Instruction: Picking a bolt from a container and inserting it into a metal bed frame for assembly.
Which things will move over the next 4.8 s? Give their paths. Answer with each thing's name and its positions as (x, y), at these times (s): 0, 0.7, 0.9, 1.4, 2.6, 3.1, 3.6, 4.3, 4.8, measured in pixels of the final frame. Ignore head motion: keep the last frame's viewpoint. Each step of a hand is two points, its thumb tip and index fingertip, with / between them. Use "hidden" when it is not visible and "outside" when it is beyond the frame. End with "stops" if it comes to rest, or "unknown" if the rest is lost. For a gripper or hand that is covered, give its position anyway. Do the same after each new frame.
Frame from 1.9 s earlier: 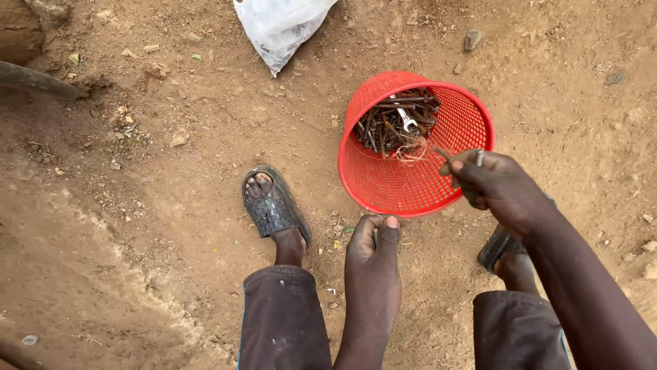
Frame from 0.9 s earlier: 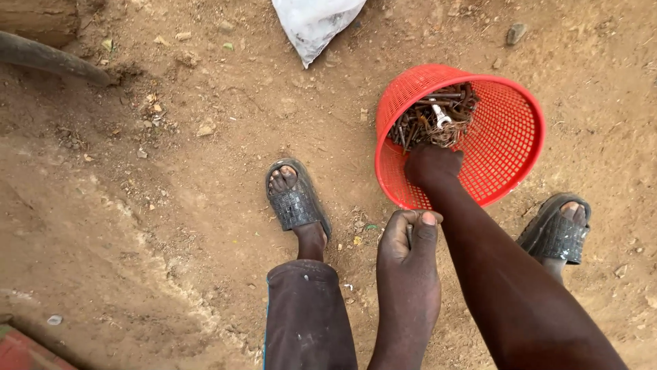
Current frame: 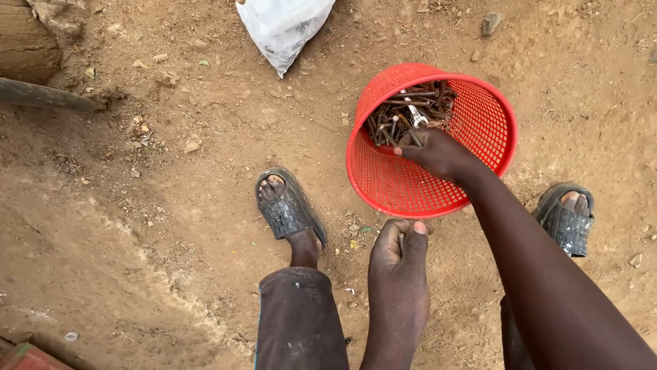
long steel bolt: hidden (435, 194) (457, 244) hidden hidden hidden hidden hidden hidden
long steel bolt: (415, 138) (400, 195) (426, 260) outside hidden hidden hidden hidden hidden
handful of nuts and bolts: (401, 243) (364, 235) (410, 280) outside hidden hidden hidden hidden hidden
left hand: (418, 224)/(422, 247) (379, 214)/(378, 201) (413, 228)/(432, 225) outside unknown
right hand: (395, 149)/(402, 158) (411, 208)/(413, 224) (432, 263)/(432, 278) unknown

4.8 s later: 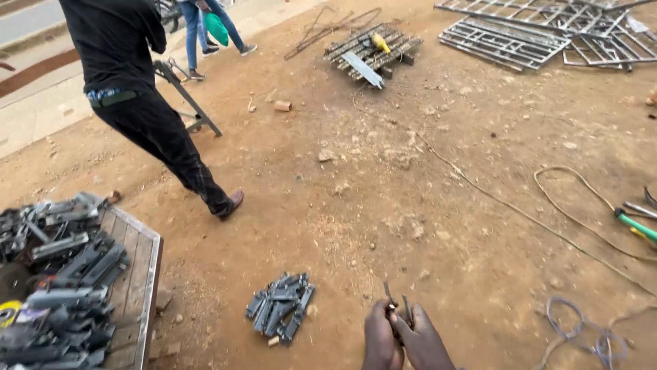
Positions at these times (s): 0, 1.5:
long steel bolt: (407, 308) (358, 14)
long steel bolt: (388, 294) (358, 21)
handful of nuts and bolts: (393, 313) (335, 21)
left hand: (389, 302)/(391, 308) (318, 23)/(331, 14)
right hand: (393, 316)/(401, 325) (354, 16)/(353, 19)

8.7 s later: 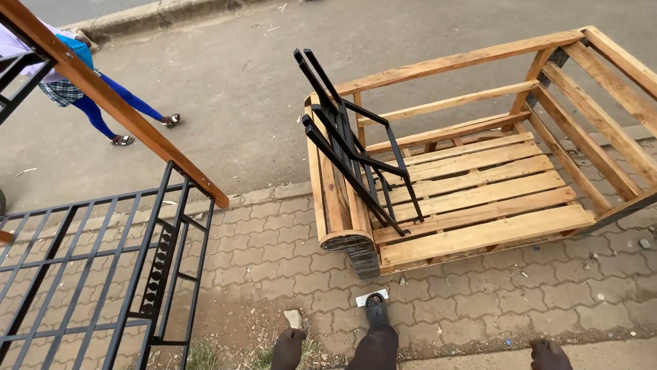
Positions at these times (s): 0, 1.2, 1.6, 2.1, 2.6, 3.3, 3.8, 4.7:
black metal bunk ladder: (349, 177) (342, 143) (342, 143) (336, 153) (336, 160) (343, 155) (349, 159) (381, 157)
black metal bunk ladder: (375, 144) (387, 105) (499, 66) (490, 38) (443, 29) (419, 57) stops
left hand: (300, 332)/(306, 336) (316, 141)/(305, 156) (312, 146)/(303, 155) (302, 159)/(293, 176) (298, 176)/(291, 186) (310, 174)/(302, 182) (333, 152)/(328, 162) (370, 160)/(365, 171)

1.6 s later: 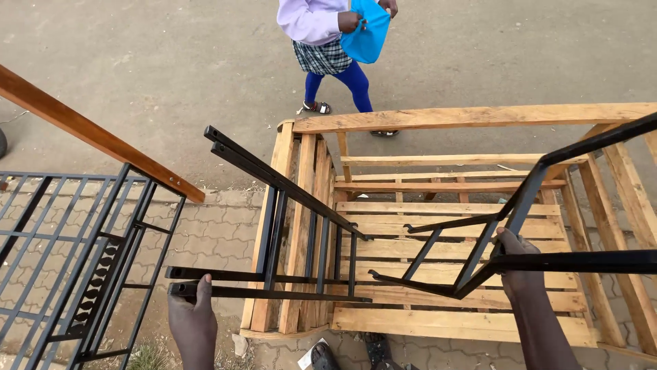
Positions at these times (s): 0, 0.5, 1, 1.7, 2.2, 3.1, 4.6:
black metal bunk ladder: (275, 243) (272, 245) (274, 249) (281, 248) (289, 252) (324, 269) outside
black metal bunk ladder: (498, 234) (500, 178) (440, 127) (385, 178) (385, 178) (385, 178) hidden
left hand: (206, 278)/(197, 282) (199, 282)/(188, 297) (192, 300)/(184, 308) (206, 303)/(199, 305) (233, 290)/(231, 295) (271, 329)/(270, 327) unknown
right hand: (495, 227)/(495, 241) (460, 162)/(463, 173) (404, 115)/(410, 122) (399, 113)/(405, 111) (286, 197)/(295, 189) (323, 219)/(340, 219) outside

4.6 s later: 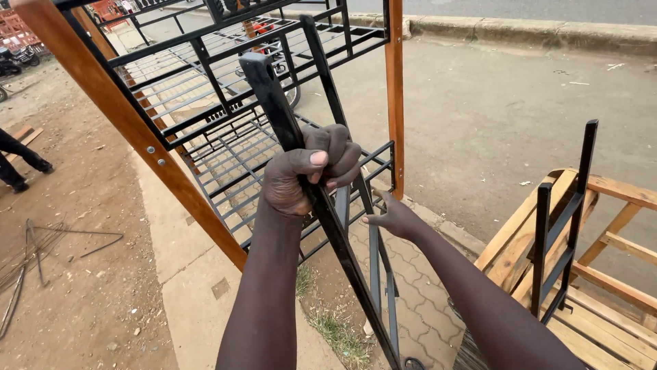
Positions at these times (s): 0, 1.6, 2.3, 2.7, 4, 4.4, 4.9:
black metal bunk ladder: (351, 211) (432, 84) (485, 53) (454, 31) (393, 47) (377, 67) (370, 85)
left hand: (332, 160)/(313, 178) (419, 48)/(413, 49) (455, 46)/(449, 54) (432, 30)/(426, 40) (411, 44)/(408, 51) (398, 64)/(397, 71) (390, 79)/(392, 85)
right hand: (363, 219)/(373, 192) (469, 97)/(471, 102) (511, 58)/(515, 68) (475, 30)/(482, 39) (388, 49)/(385, 52) (371, 70)/(368, 73) (362, 88)/(359, 92)

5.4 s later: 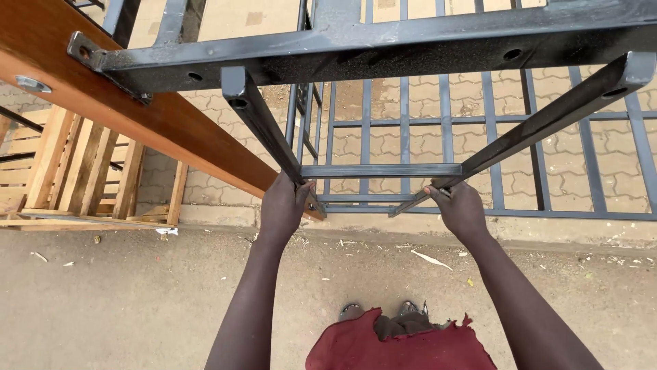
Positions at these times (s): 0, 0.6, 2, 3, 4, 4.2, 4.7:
long steel bolt: hidden hidden hidden hidden (425, 187) (440, 228) (492, 184)
black metal bunk ladder: (380, 172) (391, 193) (346, 204) (362, 179) (331, 163) (327, 163) (320, 160)
left hand: (314, 182)/(302, 173) (323, 200)/(311, 195) (281, 201)/(269, 197) (299, 188)/(290, 190) (475, 93)/(490, 101) (481, 84)/(503, 105) (486, 63)/(503, 79)
right hand: (431, 187)/(434, 185) (442, 207)/(446, 212) (411, 218)/(422, 227) (411, 193)/(426, 213) (411, 184)/(422, 180) (439, 202)/(440, 201) (499, 179)/(475, 168)

